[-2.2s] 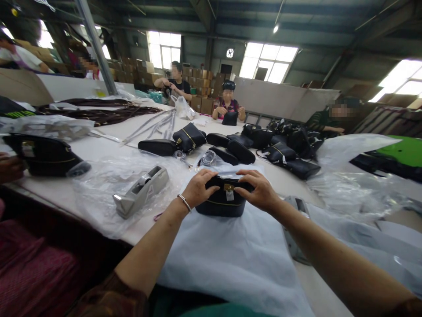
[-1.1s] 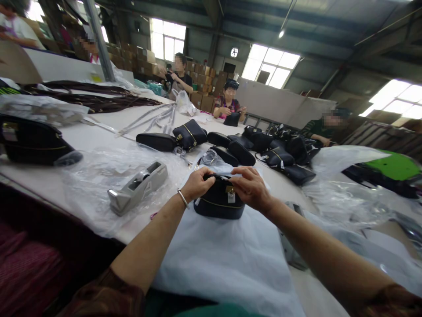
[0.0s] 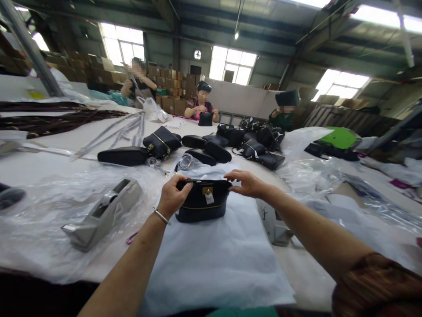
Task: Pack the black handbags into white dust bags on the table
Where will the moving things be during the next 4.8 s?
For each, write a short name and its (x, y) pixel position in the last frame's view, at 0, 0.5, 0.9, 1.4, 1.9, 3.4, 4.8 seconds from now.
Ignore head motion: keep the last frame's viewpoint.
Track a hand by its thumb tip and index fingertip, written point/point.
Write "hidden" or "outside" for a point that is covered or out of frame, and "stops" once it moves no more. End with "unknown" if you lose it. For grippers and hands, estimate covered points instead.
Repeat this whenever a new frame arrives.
left hand: (192, 182)/(189, 181) (190, 183)/(187, 181) (189, 182)/(190, 184) (187, 178)/(189, 183) (186, 178)/(190, 179) (199, 195)/(181, 168) unknown
right hand: (230, 188)/(223, 179) (227, 181)/(222, 179) (221, 178)/(216, 179) (216, 176)/(212, 174) (204, 182)/(196, 181) (187, 186)/(185, 190) unknown

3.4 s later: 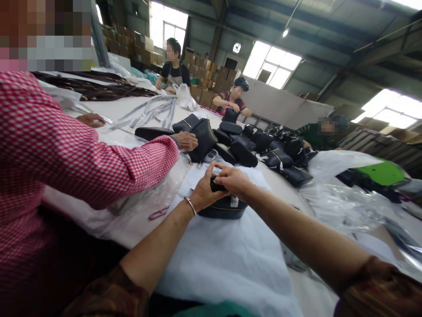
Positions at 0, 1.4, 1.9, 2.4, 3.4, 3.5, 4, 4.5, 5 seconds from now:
black handbag with gold clasp: (223, 201) hidden (230, 195) (229, 198) (240, 203) (239, 203) (236, 201) (233, 200) (235, 203)

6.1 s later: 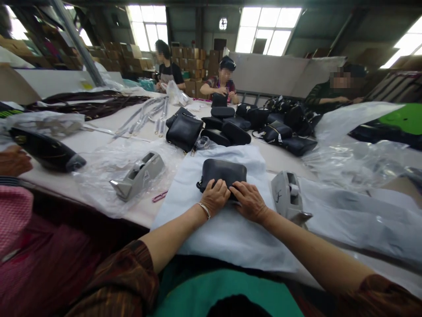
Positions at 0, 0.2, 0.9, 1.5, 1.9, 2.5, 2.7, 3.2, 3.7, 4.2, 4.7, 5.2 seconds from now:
left hand: (226, 194)/(229, 192) (227, 190)/(229, 187) (192, 184)/(192, 176) (204, 190)/(202, 184) (194, 173)/(198, 174) (193, 170)/(196, 172) (194, 171)/(195, 176) (210, 194)/(221, 180) (211, 198)/(223, 180) (217, 200)/(222, 179) (222, 174)/(225, 167) (228, 167)/(227, 168)
right hand: (235, 203)/(229, 189) (228, 197)/(225, 179) (228, 199)/(227, 182) (228, 199)/(227, 182) (228, 198)/(227, 181) (226, 198)/(224, 182) (226, 198)/(223, 181) (225, 197)/(224, 181) (225, 199)/(223, 181) (217, 170)/(217, 164) (227, 156)/(222, 154) (227, 162)/(229, 162)

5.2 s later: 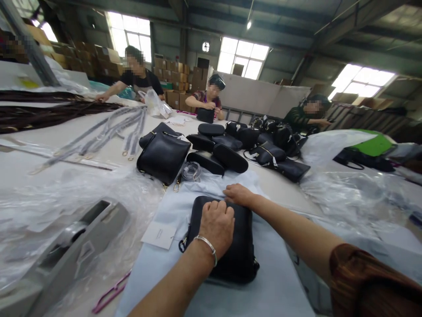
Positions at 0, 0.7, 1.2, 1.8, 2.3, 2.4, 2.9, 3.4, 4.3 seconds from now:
white dust bag sheet: (221, 264) (215, 254) (213, 253) (212, 251) (208, 241) (208, 241) (206, 242) (209, 241) (214, 256)
black handbag with gold strap hooks: (164, 158) (164, 158) (164, 158) (164, 158) (164, 158) (164, 158) (156, 156) (148, 162) (148, 162)
left hand: (234, 219)/(231, 218) (234, 221)/(232, 211) stops
right hand: (225, 199)/(227, 198) (208, 172)/(209, 174) (207, 164)/(207, 165) (206, 168)/(202, 162) (193, 179)/(190, 176) (192, 179)/(190, 177) (186, 168)/(183, 167) (196, 166)/(202, 165) (211, 238)/(201, 230)

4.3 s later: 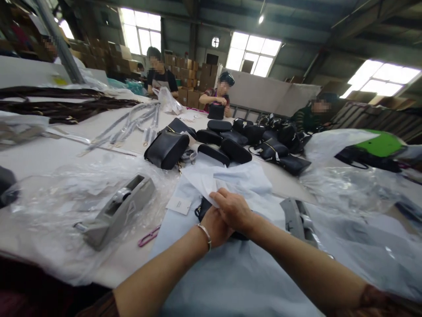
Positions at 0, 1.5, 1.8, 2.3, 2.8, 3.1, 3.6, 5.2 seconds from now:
white dust bag sheet: (221, 216) (221, 209) (222, 212) (230, 213) (230, 216) (234, 215) (231, 214) (231, 211)
right hand: (220, 204)/(211, 200) (253, 230)/(249, 233) (253, 233)/(248, 234) (262, 246)/(254, 245) (218, 205)/(222, 190) (220, 207)/(222, 190) (252, 208)/(253, 199) (272, 196)/(269, 189)

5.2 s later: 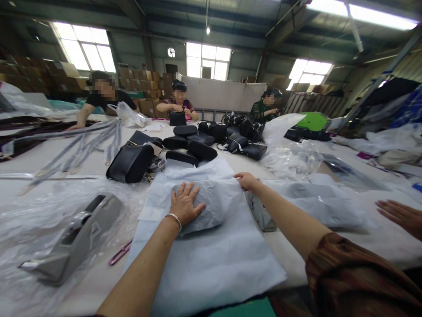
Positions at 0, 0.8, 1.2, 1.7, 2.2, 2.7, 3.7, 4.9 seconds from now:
white dust bag sheet: (199, 204) (199, 205) (199, 205) (195, 208) (196, 208) (201, 206) (207, 218) (205, 218)
right hand: (235, 182)/(232, 177) (233, 181)/(229, 181) (238, 168)/(236, 171) (196, 196)/(197, 185) (197, 201)/(197, 189) (224, 202)/(223, 190) (240, 290)/(240, 296) (235, 280)/(233, 279)

